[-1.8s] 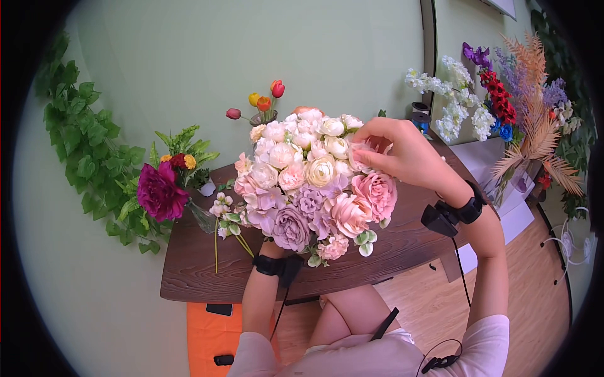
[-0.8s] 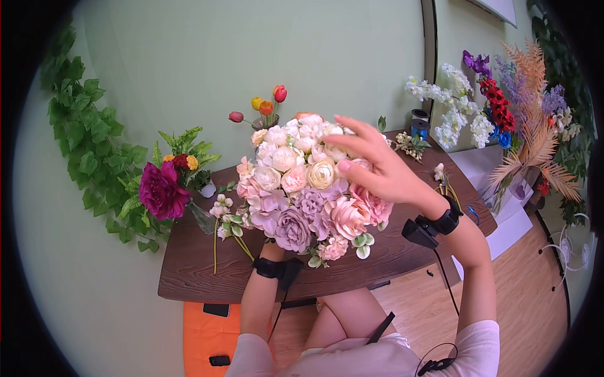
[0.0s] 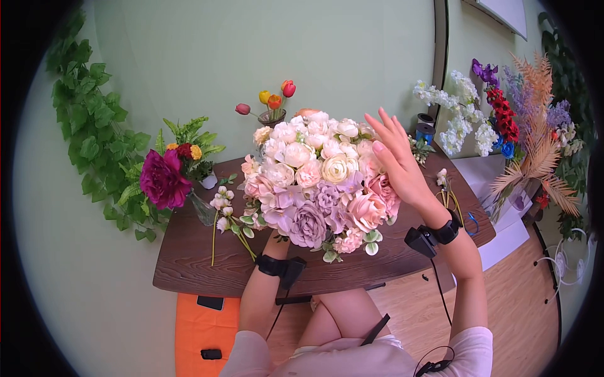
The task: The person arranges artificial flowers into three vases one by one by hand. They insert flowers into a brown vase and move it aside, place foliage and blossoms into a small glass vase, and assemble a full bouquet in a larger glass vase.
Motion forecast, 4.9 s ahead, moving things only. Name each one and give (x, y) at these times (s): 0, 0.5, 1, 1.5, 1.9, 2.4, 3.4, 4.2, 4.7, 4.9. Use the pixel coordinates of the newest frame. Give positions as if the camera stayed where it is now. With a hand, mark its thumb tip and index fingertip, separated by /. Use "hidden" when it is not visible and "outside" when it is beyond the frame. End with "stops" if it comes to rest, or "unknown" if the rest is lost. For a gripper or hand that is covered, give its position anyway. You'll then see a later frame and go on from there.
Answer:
white bud stem with green leaf: hidden hidden hidden hidden (240, 201) (209, 150) (475, 148) (404, 87) (396, 82) (375, 85)
right hand: (376, 148)/(370, 118) (374, 144)/(362, 125) (404, 201)/(391, 194) (380, 236)/(371, 236) (380, 238)/(372, 241) (405, 240)/(391, 245) (513, 143)/(501, 130) (435, 76)/(414, 77) (400, 81)/(382, 89) (361, 103)/(356, 113)

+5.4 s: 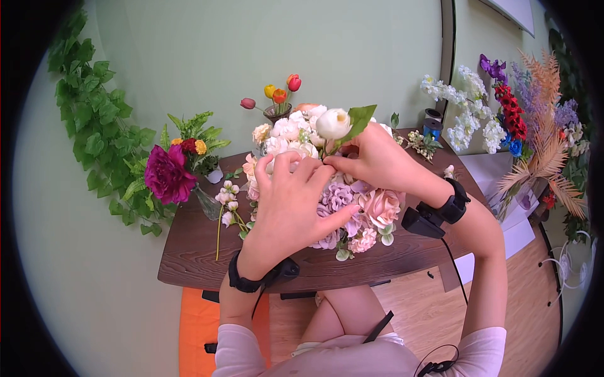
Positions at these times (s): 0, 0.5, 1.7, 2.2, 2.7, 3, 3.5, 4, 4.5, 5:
white bud stem with green leaf: (334, 138) (328, 142) (319, 155) hidden hidden hidden hidden hidden hidden hidden
pale pink three-blossom stem: (293, 227) (293, 227) (293, 227) (293, 227) (259, 197) (231, 171) (379, 199) (443, 196) (437, 127) (431, 126)
left hand: (348, 209)/(330, 172) (347, 210)/(330, 173) (333, 203)/(322, 169) (253, 191)/(254, 189) (273, 208)/(270, 206) (237, 195)/(241, 196) (304, 254)/(308, 251) (346, 226)/(346, 202) (359, 214)/(344, 172) (359, 219)/(347, 175)
right hand: (332, 160)/(336, 150) (336, 155)/(334, 139) (333, 160)/(329, 149) (419, 204)/(407, 210) (394, 238)/(384, 245) (399, 240)/(386, 247) (432, 235)/(413, 207) (521, 175)/(505, 163) (522, 133)/(507, 114) (476, 112)/(453, 107)

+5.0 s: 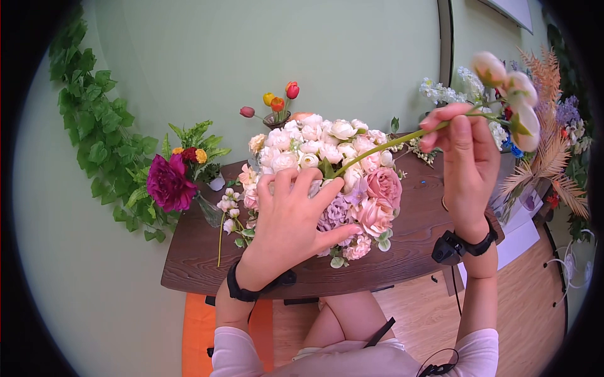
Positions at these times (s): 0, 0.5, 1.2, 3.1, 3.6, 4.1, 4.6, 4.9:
pale pink three-blossom stem: (420, 134) (354, 127) (336, 127) (339, 123) (338, 118) (348, 94) (339, 96) (332, 107)
right hand: (465, 118)/(442, 113) (350, 138)/(347, 143) (330, 129)/(346, 137) (331, 105)/(349, 120) (328, 124)/(348, 134) (347, 84)/(343, 96) (335, 85)/(340, 99) (323, 110)/(342, 122)

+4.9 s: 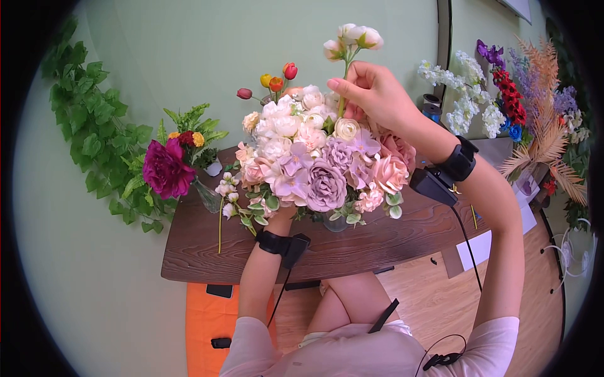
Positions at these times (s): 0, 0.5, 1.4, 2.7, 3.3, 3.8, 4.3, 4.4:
pale pink three-blossom stem: (345, 75) (355, 76) (323, 114) (324, 136) hidden hidden hidden hidden
right hand: (332, 82)/(351, 94) (342, 72)/(360, 85) (344, 120)/(333, 89) (350, 150)/(350, 138) (417, 143)/(407, 121) (375, 173)/(369, 162) unknown

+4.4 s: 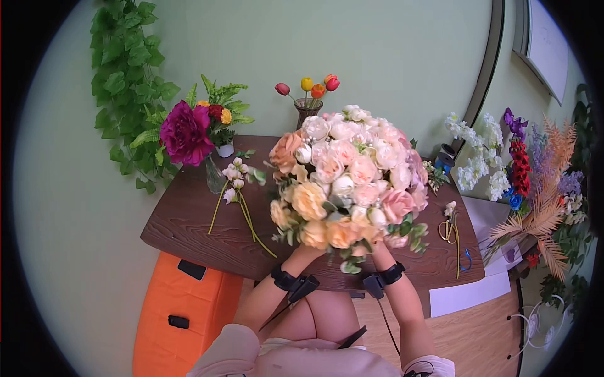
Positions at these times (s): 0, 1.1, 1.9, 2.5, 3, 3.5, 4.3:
pale pink blossom cluster stem: (245, 209) (245, 209) (246, 218) (243, 168) (368, 226) (441, 263) (491, 204)

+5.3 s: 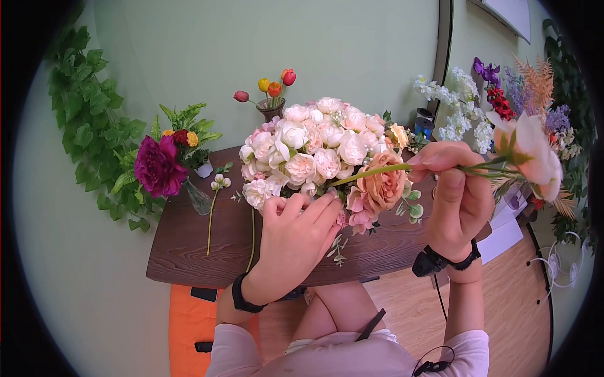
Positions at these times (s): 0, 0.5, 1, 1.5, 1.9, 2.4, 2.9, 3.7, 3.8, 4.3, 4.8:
pale pink blossom cluster stem: (425, 167) (372, 155) (352, 134) (361, 112) (350, 124) (348, 155) (343, 158) hidden hidden hidden hidden
left hand: (334, 228)/(338, 204) (334, 228)/(337, 202) (272, 225)/(264, 211) unknown
right hand: (448, 172)/(424, 161) (359, 169)/(349, 171) (353, 153)/(353, 156) (363, 121)/(358, 126) (349, 147)/(349, 146) (356, 172)/(358, 158) (359, 178)/(366, 150) (330, 179)/(348, 169) (329, 174)/(348, 167) (337, 180)/(344, 165) (318, 176)/(338, 172)

